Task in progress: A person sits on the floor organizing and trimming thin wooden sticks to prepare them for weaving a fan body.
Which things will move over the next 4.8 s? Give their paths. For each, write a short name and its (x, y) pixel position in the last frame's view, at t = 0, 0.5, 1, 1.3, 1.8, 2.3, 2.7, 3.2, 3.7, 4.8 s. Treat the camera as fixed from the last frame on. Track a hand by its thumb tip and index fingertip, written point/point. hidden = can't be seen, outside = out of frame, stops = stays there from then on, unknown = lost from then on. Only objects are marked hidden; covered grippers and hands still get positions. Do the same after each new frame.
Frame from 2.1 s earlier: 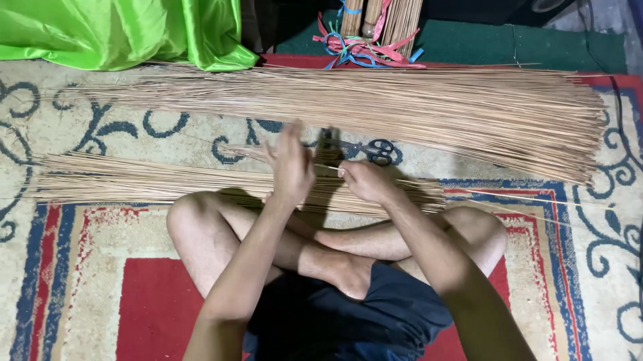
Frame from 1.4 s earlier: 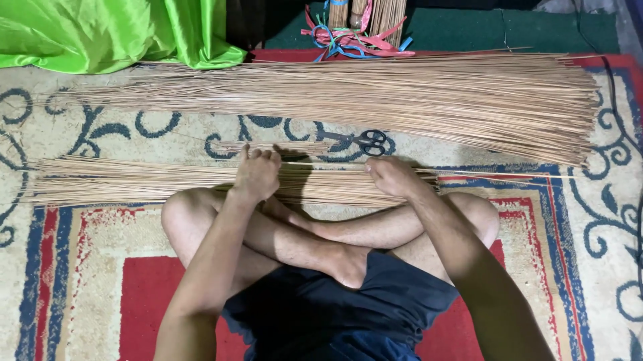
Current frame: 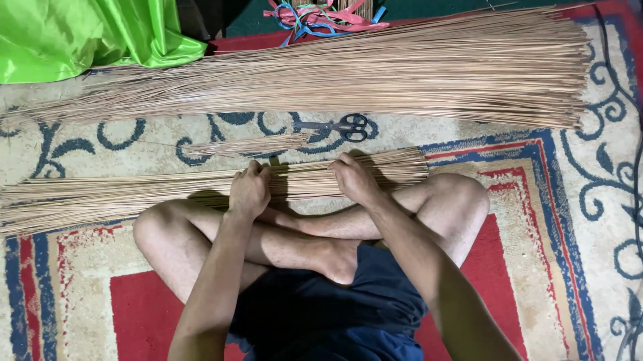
wispy stick offcut: (166, 144) (166, 144) (166, 144) (166, 144) (166, 144) (133, 145) (153, 149) (238, 150) hidden hidden
left hand: (263, 183)/(266, 177) (267, 179)/(262, 174) (201, 160)/(200, 155) (198, 158)/(203, 152) (191, 160)/(198, 153) (142, 157)/(146, 152) (137, 148)/(138, 150) (235, 155)/(229, 157) (251, 132)/(250, 123) (253, 122)/(257, 123)
right hand: (334, 171)/(333, 171) (332, 172)/(332, 170) (322, 173)/(321, 167) (292, 168)/(289, 163) (282, 168)/(280, 162) (257, 170)/(254, 164) (269, 155)/(266, 150) (288, 140)/(288, 136) (305, 124)/(305, 122) (317, 121)/(317, 119)

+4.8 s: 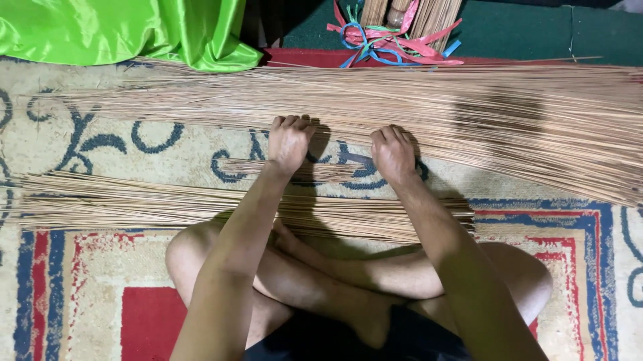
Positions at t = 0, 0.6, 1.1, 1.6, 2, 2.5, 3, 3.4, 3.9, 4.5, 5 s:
long thin wooden sticks: hidden (362, 168) (324, 183) (291, 180) (295, 187) (294, 184) (301, 178) (294, 185) (289, 183) (278, 177) (261, 186)
left hand: (309, 131)/(312, 132) (307, 167)/(308, 168) (347, 195)/(348, 192) (310, 189)/(303, 183) (363, 187)/(364, 187) (365, 191)/(372, 187) (366, 180)/(372, 180) (364, 182)/(371, 182) (367, 185)/(369, 184) (351, 182)/(354, 180) (344, 189)/(342, 189)
right hand: (375, 139)/(376, 137) (401, 174)/(399, 169) (371, 185)/(370, 180) (409, 187)/(407, 181) (446, 194)/(442, 190) (458, 201)/(453, 193) (479, 204)/(475, 193) (488, 172)/(491, 164) (475, 171)/(504, 161) (477, 173)/(502, 163) (466, 172)/(503, 164)

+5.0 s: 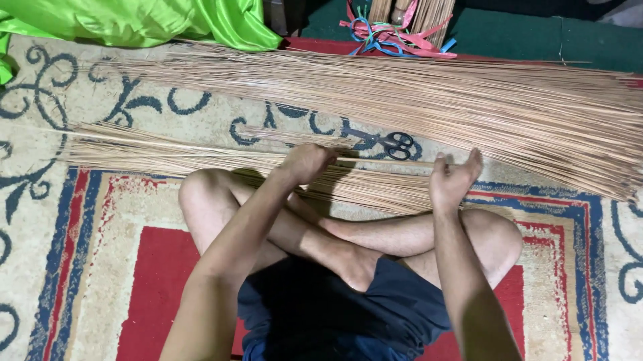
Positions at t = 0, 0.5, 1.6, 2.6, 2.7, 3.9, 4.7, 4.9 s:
black-handled scissors: (382, 141) (382, 141) (382, 141) (382, 141) (382, 141) (382, 141) (385, 130) (371, 124)
long thin wooden sticks: (256, 153) (205, 130) (377, 163) (480, 197) (489, 203) (469, 208) (446, 196) (439, 192)
left hand: (330, 164)/(329, 165) (344, 174)/(348, 175) (307, 154)/(310, 152) (320, 169)/(322, 173) (331, 169)/(335, 174) (316, 154)/(317, 142) (321, 154)/(326, 145) (322, 153)/(327, 143)
right hand: (441, 155)/(474, 148) (371, 179)/(367, 176) (412, 175)/(412, 175) (410, 183)/(408, 185) (388, 183)/(382, 186) (358, 172)/(356, 181) (388, 157)/(396, 146) (371, 147)/(382, 142)

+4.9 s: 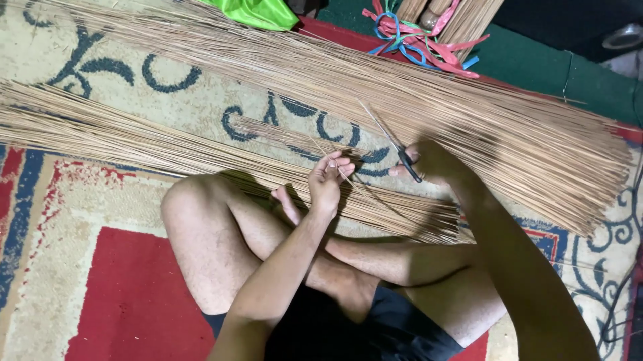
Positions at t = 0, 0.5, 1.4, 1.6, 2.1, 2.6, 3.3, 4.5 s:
black-handled scissors: (397, 146) (377, 148) (360, 150) (360, 149) (354, 149) (342, 157) (389, 157) (389, 156)
long thin wooden sticks: (452, 237) (422, 232) (421, 234) (421, 234) (421, 233) (422, 225) (482, 246) (467, 225)
left hand: (330, 162)/(338, 152) (337, 164)/(345, 154) (342, 169)/(349, 158) (342, 169)/(349, 158) (339, 169)/(345, 159) (332, 171)/(339, 163) (329, 172)/(337, 165) (326, 175)/(320, 169)
right hand: (394, 176)/(404, 170) (381, 163)/(397, 155) (382, 150)/(382, 146) (382, 151)/(384, 148) (375, 153)/(384, 145) (349, 165)/(371, 150) (406, 176)/(411, 165) (396, 205)/(392, 205)

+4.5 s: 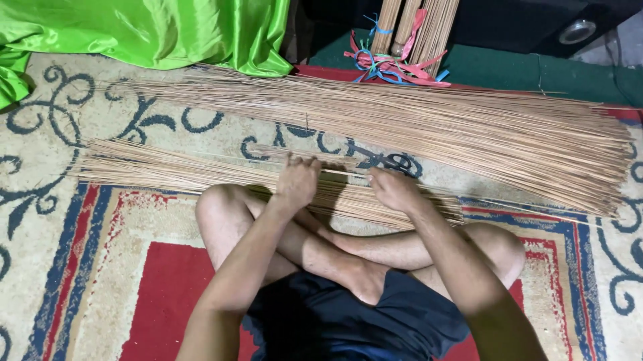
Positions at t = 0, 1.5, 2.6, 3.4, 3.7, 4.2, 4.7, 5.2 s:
long thin wooden sticks: (442, 193) (317, 177) hidden hidden hidden hidden hidden hidden
short stick offcut: (306, 120) (306, 120) (306, 120) (303, 148) (298, 142) hidden hidden hidden
left hand: (315, 173)/(312, 171) (285, 184)/(282, 174) (273, 162)/(273, 145) (264, 157)/(261, 135) (282, 158)/(283, 131) (293, 171)/(293, 142) (292, 166)/(293, 143) (291, 164)/(297, 150)
right hand: (374, 185)/(373, 187) (371, 192)/(366, 187) (302, 140)/(300, 131) (310, 163)/(308, 159) (336, 166)/(336, 151) (301, 157)/(307, 152) (308, 158)/(309, 155) (316, 163)/(318, 149)

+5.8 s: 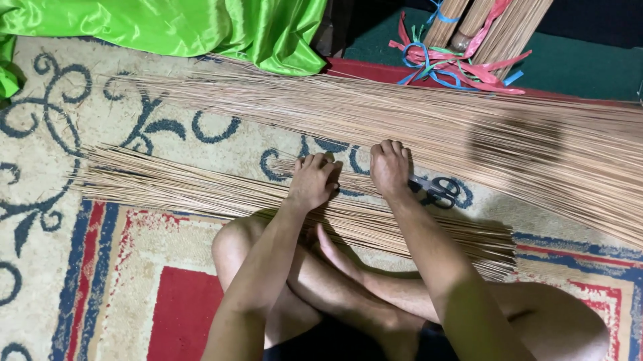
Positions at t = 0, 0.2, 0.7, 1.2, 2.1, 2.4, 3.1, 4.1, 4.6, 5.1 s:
long thin wooden sticks: hidden hidden (377, 173) (398, 200) (336, 208) (325, 203) (315, 202) (320, 196) (325, 203) (325, 204)
left hand: (336, 188)/(336, 169) (339, 188)/(338, 175) (366, 187)/(371, 177) (327, 193)/(329, 189) (369, 220)/(371, 214) (372, 213)/(375, 210) (381, 214)/(378, 212) (374, 209)/(380, 209) (366, 200)/(371, 199) (369, 210)/(373, 206)
right hand: (374, 157)/(376, 154) (373, 160)/(376, 155) (381, 185)/(384, 181) (447, 217)/(446, 212) (413, 220)/(411, 215) (417, 218)/(416, 214) (468, 235)/(462, 232) (505, 230)/(499, 220) (543, 214)/(550, 213) (531, 212)/(568, 212)

